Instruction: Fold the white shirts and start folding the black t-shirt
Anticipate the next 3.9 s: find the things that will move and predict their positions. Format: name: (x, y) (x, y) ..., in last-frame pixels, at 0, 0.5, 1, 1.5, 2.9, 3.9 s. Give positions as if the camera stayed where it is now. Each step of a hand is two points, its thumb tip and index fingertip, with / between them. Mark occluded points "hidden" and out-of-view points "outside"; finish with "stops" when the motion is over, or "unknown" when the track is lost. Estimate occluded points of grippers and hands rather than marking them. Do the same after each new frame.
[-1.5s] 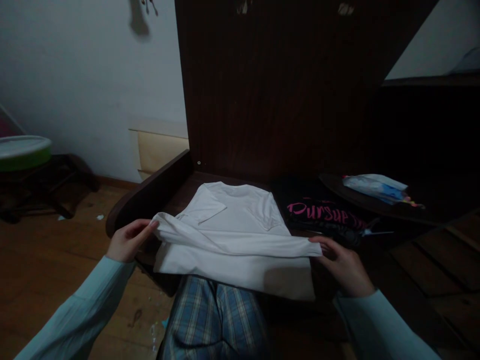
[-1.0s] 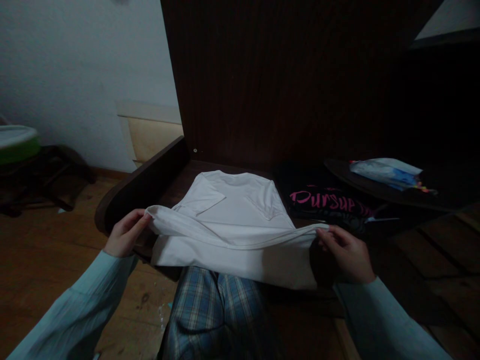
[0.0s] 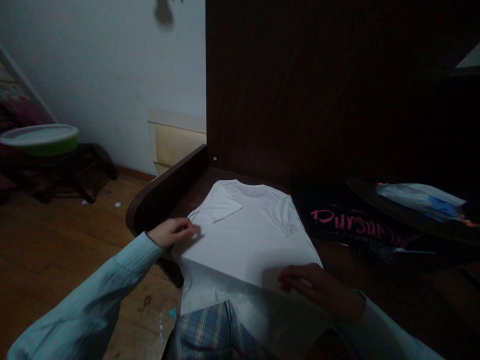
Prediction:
white t-shirt: (247, 250) (236, 241) (233, 244) (234, 244) (236, 240) (232, 232)
left hand: (197, 229)/(192, 235) (209, 205)/(199, 207) (210, 205)/(201, 207) (208, 208)/(201, 212) (202, 203)/(194, 208) (201, 201)/(193, 208)
right hand: (285, 278)/(279, 287) (219, 189)/(218, 194) (209, 186)/(216, 187) (217, 184)/(217, 187) (215, 185)/(215, 187) (216, 190)/(213, 190)

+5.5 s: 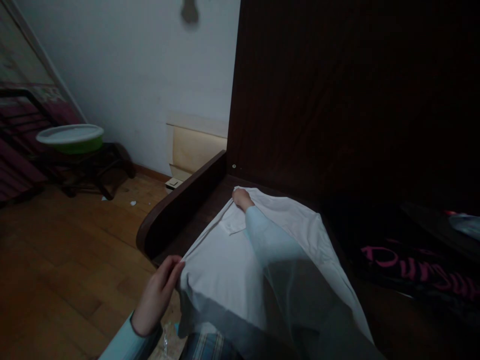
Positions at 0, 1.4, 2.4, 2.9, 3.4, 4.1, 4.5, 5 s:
white t-shirt: (247, 262) (248, 260) (271, 268) (270, 264) (277, 275) (287, 277) (288, 284) (294, 293)
left hand: (187, 262)/(186, 266) (198, 283)/(193, 280) unknown
right hand: (230, 196)/(230, 196) (236, 187)/(233, 191) (259, 190)/(261, 191) (261, 185)/(260, 187) (269, 198)/(269, 200) (269, 306)/(278, 314) (263, 312)/(267, 317) (267, 331)/(270, 331)

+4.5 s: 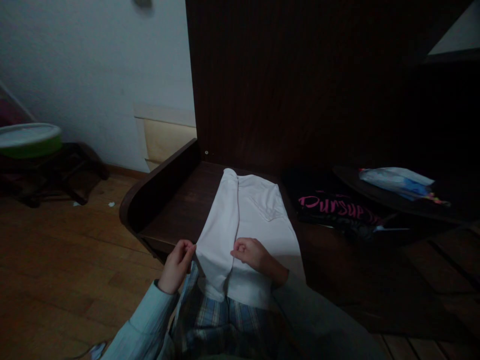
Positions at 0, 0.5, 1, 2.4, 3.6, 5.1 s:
white t-shirt: (247, 232) (251, 235) (248, 233) (250, 233) (248, 226) (242, 223)
left hand: (196, 245)/(193, 251) (202, 240)/(201, 238) (229, 242)/(227, 225) (231, 245)/(228, 227) (249, 222)/(242, 207) (250, 224)/(242, 208)
right hand: (231, 254)/(234, 257) (232, 263)/(235, 263) (247, 251)/(251, 253) (268, 196)/(270, 190) (237, 176)/(236, 178) (225, 171)/(223, 170)

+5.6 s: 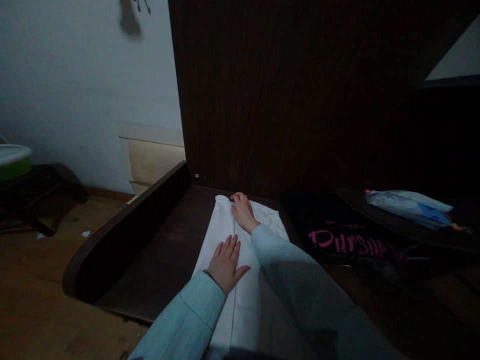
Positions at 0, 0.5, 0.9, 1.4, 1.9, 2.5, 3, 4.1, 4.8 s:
white t-shirt: (249, 272) (253, 280) (252, 275) (252, 279) (252, 280) (250, 278) (250, 280) (250, 281) (237, 270)
left hand: (248, 268)/(241, 244) (248, 267)/(240, 243) (248, 267)/(240, 244) (247, 266)/(240, 243) (246, 266)/(239, 243) (246, 267)/(240, 244) (246, 266)/(240, 243) (245, 265)/(240, 243) (278, 307)/(272, 282)
right hand: (234, 206)/(229, 199) (267, 226)/(267, 215) (270, 226)/(268, 220) (277, 225)/(273, 223) (278, 229)/(274, 218) (277, 228)/(274, 222) (276, 228)/(273, 219) (262, 217)/(256, 213) (267, 219)/(260, 213)

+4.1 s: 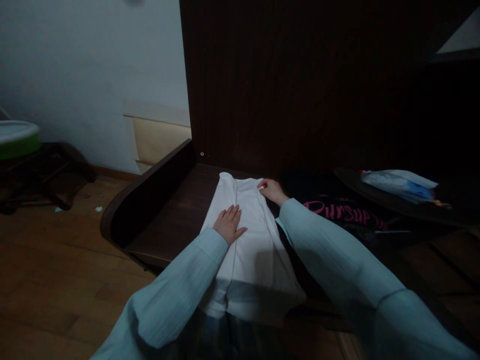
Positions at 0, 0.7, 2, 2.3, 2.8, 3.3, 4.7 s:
white t-shirt: (249, 243) (238, 234) (238, 240) (238, 240) (225, 239) stops
left hand: (245, 230)/(241, 213) (271, 258)/(268, 241) (306, 308)/(298, 310) (295, 294)/(296, 295) (242, 296)/(249, 288) (229, 304)/(236, 286) unknown
right hand: (262, 192)/(256, 189) (267, 194)/(261, 190) (265, 193)/(261, 195) (267, 190)/(263, 189) (245, 182)/(245, 182) (241, 183)/(238, 184) (244, 174)/(240, 175)

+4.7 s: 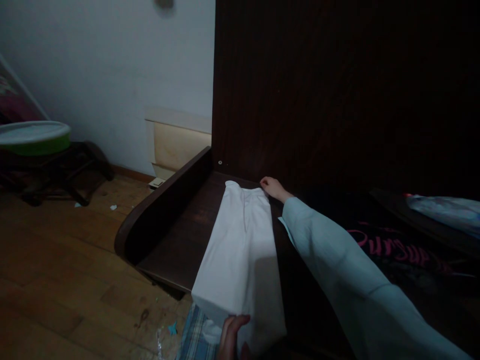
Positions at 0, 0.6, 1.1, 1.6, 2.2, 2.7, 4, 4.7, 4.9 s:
white t-shirt: (241, 255) (240, 254) (241, 257) (240, 261) (241, 269) (242, 270) (238, 260) stops
right hand: (263, 185)/(259, 186) (265, 188)/(261, 189) (253, 205)/(246, 204) (245, 219)/(241, 216) (241, 231)/(243, 231) (243, 231)/(244, 235) (238, 232)/(244, 238) (240, 230)/(243, 232) (239, 227)/(239, 230)

